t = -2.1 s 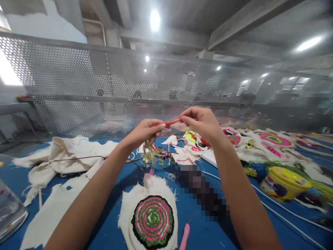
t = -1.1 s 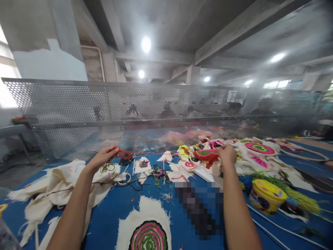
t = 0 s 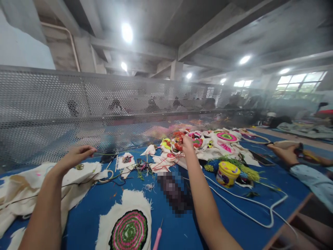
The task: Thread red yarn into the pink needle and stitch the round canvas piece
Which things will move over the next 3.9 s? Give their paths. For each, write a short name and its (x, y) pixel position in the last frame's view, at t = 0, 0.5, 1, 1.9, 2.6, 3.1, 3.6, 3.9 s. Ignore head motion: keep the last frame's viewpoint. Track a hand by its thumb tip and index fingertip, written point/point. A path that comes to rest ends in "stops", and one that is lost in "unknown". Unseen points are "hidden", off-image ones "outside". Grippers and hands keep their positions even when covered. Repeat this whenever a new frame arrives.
red yarn bundle: (180, 142) (181, 145) (184, 148) stops
green yarn bundle: (235, 163) (235, 163) (235, 163) (235, 163) (235, 163) (192, 153) (138, 141) (171, 135)
small tangle of green yarn: (79, 167) (71, 149) (56, 155) hidden (54, 185) stops
left hand: (98, 149)/(97, 153) (77, 139)/(75, 137) (60, 136)/(59, 132) (87, 149)/(85, 143) (64, 169)/(59, 167) (66, 168)/(58, 167) (149, 152)/(149, 146) (124, 147)/(124, 154)
right hand: (175, 133)/(175, 132) (184, 132)/(184, 124) (138, 168)/(134, 155) (164, 145)/(164, 149) (186, 146)/(188, 145) unknown

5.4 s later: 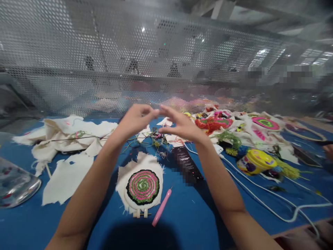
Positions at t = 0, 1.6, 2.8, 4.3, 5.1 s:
long red yarn strand: hidden hidden hidden (103, 100) (130, 122)
left hand: (159, 110)/(154, 120) (100, 98)/(100, 98) (133, 100)/(136, 97) unknown
right hand: (158, 129)/(157, 107) (270, 99)/(262, 102) (190, 135)/(192, 133) (224, 122)/(222, 124) (231, 109)/(221, 107)

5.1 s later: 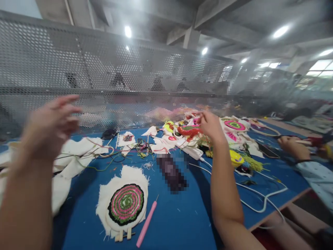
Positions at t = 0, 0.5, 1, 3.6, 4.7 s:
long red yarn strand: (111, 137) (139, 158) (106, 114) (104, 165) (91, 126)
left hand: (96, 115)/(97, 105) (109, 121)/(108, 128) (25, 116)/(12, 114) (90, 130)/(91, 138) (35, 111)/(27, 117)
right hand: (200, 119)/(193, 117) (190, 126)/(180, 121) (216, 127)/(207, 124) (184, 143)/(176, 131) (149, 132)/(146, 127)

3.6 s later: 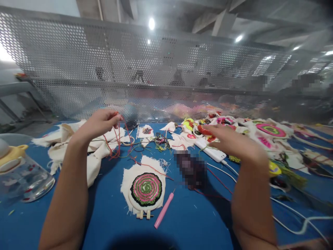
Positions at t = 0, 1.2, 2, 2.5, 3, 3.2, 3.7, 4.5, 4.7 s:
long red yarn strand: (130, 151) (122, 116) (133, 125) (169, 158) (159, 160) (159, 160) (137, 147) (90, 157) (130, 153)
left hand: (121, 118)/(121, 126) (82, 99)/(76, 104) (99, 122)/(94, 124) (172, 129)/(160, 138) (154, 130)/(146, 138) (152, 130)/(145, 138) (110, 106)/(102, 115) (82, 120)/(74, 123) (119, 118)/(111, 116)
right hand: (208, 141)/(200, 128) (173, 126)/(170, 121) (173, 129)/(174, 124) (170, 126)/(179, 125) (176, 132)/(185, 135) (176, 131)/(184, 134) (182, 138)/(181, 142) (251, 134)/(249, 140) (209, 132)/(207, 133)

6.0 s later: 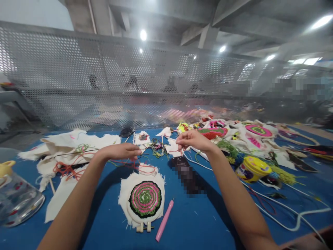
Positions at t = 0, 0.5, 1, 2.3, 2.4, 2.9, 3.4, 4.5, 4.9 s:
long red yarn strand: (140, 167) (145, 169) (145, 169) (132, 162) (133, 162) (126, 167) (125, 160) (135, 158) (134, 160)
left hand: (144, 154)/(143, 158) (147, 171)/(148, 170) (147, 163)/(151, 163) (128, 131)/(127, 130) (126, 132)/(125, 130) (113, 128)/(115, 129) (120, 126)/(125, 120) (148, 125)/(147, 125) (151, 127)/(149, 127)
right hand: (174, 143)/(177, 146) (176, 142)/(177, 146) (180, 151)/(176, 150) (184, 152)/(185, 149) (185, 147)/(186, 144) (228, 116)/(220, 119) (212, 116)/(213, 116) (162, 117)/(168, 119) (166, 116)/(172, 119)

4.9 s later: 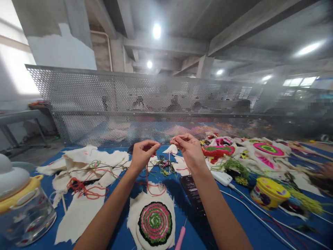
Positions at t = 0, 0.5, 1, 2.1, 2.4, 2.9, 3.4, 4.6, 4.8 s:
long red yarn strand: (148, 177) (147, 178) (151, 178) (165, 176) (163, 171) (168, 194) (173, 200) (184, 164) (172, 154)
pink punch needle: (181, 237) (181, 237) (181, 237) (181, 237) (181, 237) outside hidden hidden hidden
left hand: (162, 146)/(161, 146) (159, 143)/(157, 144) (158, 143)/(157, 144) (163, 151)/(166, 153) (158, 150)/(159, 152) (175, 234)/(180, 237) outside (219, 246)/(217, 216) (180, 171)/(169, 157)
right hand: (176, 137)/(181, 139) (171, 139)/(176, 141) (169, 148)/(175, 143) (159, 162)/(159, 165) (181, 151)/(178, 156) (205, 155)/(203, 160) (200, 143)/(196, 144) (185, 142)/(186, 142) (178, 142)/(178, 142)

